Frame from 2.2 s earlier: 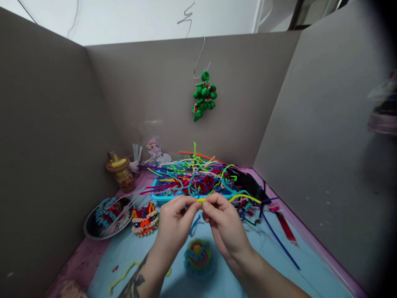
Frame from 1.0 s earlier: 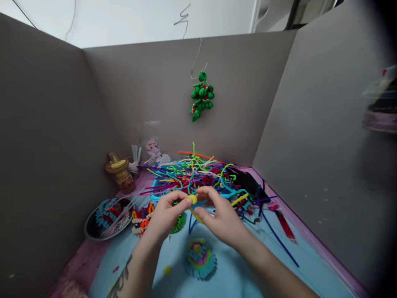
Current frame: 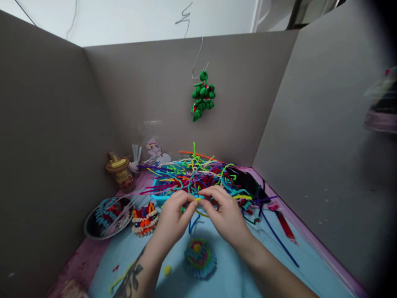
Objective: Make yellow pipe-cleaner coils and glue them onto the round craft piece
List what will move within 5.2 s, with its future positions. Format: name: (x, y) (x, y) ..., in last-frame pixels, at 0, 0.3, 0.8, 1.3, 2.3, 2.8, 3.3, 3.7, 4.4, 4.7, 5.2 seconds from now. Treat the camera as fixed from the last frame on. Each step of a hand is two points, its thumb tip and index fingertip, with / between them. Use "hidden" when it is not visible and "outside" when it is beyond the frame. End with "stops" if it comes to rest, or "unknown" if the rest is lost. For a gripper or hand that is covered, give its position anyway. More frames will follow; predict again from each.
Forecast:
yellow pipe-cleaner coil: (197, 200) (199, 208) (201, 202) (204, 195) (202, 199) (201, 202) (202, 205) (204, 200) stops
long yellow pipe cleaner: (237, 197) (214, 211) (207, 219) (186, 191) (179, 193) (178, 195) (179, 195) (175, 185) (171, 189) (170, 189) (178, 181)
left hand: (197, 201)/(196, 209) (193, 210)/(193, 214) (194, 207)/(195, 201) (203, 199)/(202, 196) (198, 199)/(200, 204) (199, 201)/(200, 209) (199, 204)/(201, 210) (203, 207)/(203, 194) (202, 206)/(204, 195) (201, 207)/(204, 199) (202, 205)/(201, 192)
right hand: (202, 198)/(198, 197) (200, 207)/(197, 211) (205, 200)/(206, 208) (206, 195)/(207, 198) (205, 196)/(204, 201) (203, 200)/(202, 206) (204, 201)/(207, 210) (206, 195)/(209, 203) (205, 196)/(207, 204) (202, 198)/(205, 205) (205, 195)/(208, 201)

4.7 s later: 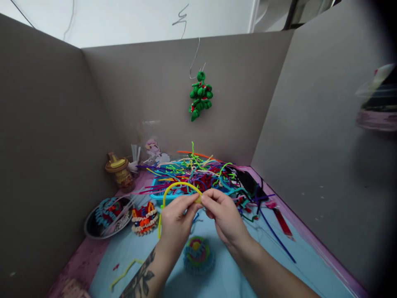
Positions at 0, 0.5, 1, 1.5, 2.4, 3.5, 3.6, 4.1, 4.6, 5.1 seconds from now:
yellow pipe-cleaner coil: (200, 199) (200, 197) (200, 197) (197, 199) (177, 208) (159, 236) (160, 237) (160, 235) (163, 238) (161, 239)
long yellow pipe cleaner: (169, 188) (177, 180) (176, 184) (173, 179) (151, 187) (135, 215) (135, 216) (136, 215) (142, 219) (170, 211)
small metal scissors: (208, 214) (208, 214) (208, 214) (208, 214) (213, 220) (166, 268) (167, 269) (180, 253) stops
left hand: (199, 205)/(202, 197) (200, 204)/(199, 191) (199, 200)/(199, 197) (196, 199)/(196, 199) (175, 211)/(175, 207) (157, 237)/(160, 236) (158, 237)/(160, 236) (158, 238)/(161, 235) (159, 241)/(164, 239) (157, 239)/(161, 237)
right hand: (200, 196)/(203, 203) (203, 193)/(206, 200) (201, 196)/(202, 203) (198, 198)/(198, 204) (228, 222)/(224, 220) outside outside (190, 272)/(196, 260) (192, 269)/(197, 261) (193, 266)/(198, 262)

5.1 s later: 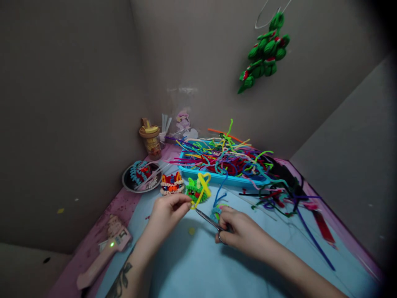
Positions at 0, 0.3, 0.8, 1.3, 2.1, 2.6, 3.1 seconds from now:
long yellow pipe cleaner: (203, 182) (231, 201) (227, 200) (234, 205) (236, 210) (237, 210) (234, 220)
small metal scissors: (211, 221) (211, 220) (213, 231) (213, 234) (212, 237) (213, 235) (208, 233)
left hand: (190, 204)/(193, 203) (189, 204)/(192, 203) (190, 204)/(192, 202) (191, 205)/(194, 204) (195, 211)/(198, 210) (194, 209)/(197, 210) (191, 205)/(193, 205)
right hand: (220, 236)/(226, 234) (220, 234)/(226, 234) (216, 259)/(215, 229) (220, 262)/(217, 246) (221, 263)/(216, 257) (218, 260)/(224, 250) (213, 254)/(219, 252)

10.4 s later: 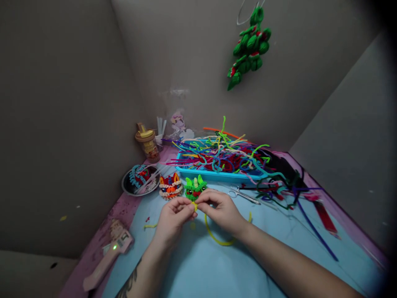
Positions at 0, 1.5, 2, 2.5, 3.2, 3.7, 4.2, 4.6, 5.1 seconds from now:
yellow pipe-cleaner coil: (195, 205) (196, 205) (196, 207) (196, 208) (194, 200) (135, 241) (86, 289) (100, 254) (188, 203)
pink hot glue gun: (113, 250) (113, 250) (113, 250) (113, 250) (113, 250) (113, 250) (121, 245) (167, 212) (226, 217)
left hand: (197, 205)/(192, 206) (196, 206)/(195, 212) (193, 206)/(195, 212) (195, 205)/(195, 211) (193, 203)/(195, 201) (132, 249)/(140, 241) (85, 294)/(94, 283) (95, 264)/(106, 252) (189, 202)/(188, 208)
right hand: (197, 204)/(195, 206) (199, 201)/(202, 207) (199, 204)/(201, 210) (199, 204)/(198, 208) (197, 203)/(199, 209) (167, 269)/(166, 258) (94, 284)/(99, 297) (139, 269)/(142, 250) (220, 238)/(220, 250)

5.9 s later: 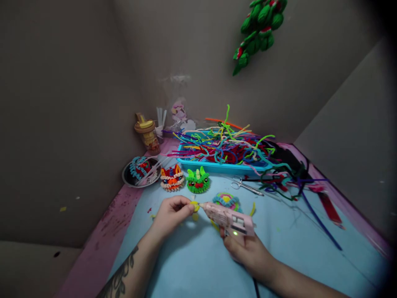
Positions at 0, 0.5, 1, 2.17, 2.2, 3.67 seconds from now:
yellow pipe-cleaner coil: (195, 206) (194, 206) (195, 206) (195, 210) (195, 210) (163, 205)
left hand: (196, 207)/(194, 211) (197, 207)/(193, 210) (196, 207)/(193, 211) (197, 212)/(194, 214) (197, 212)/(194, 214) (163, 207)/(162, 211)
right hand: (223, 238)/(218, 237) (222, 237)/(213, 224) (222, 237)/(212, 214) (224, 238)/(218, 240) (224, 238)/(217, 239) (233, 241)/(215, 218)

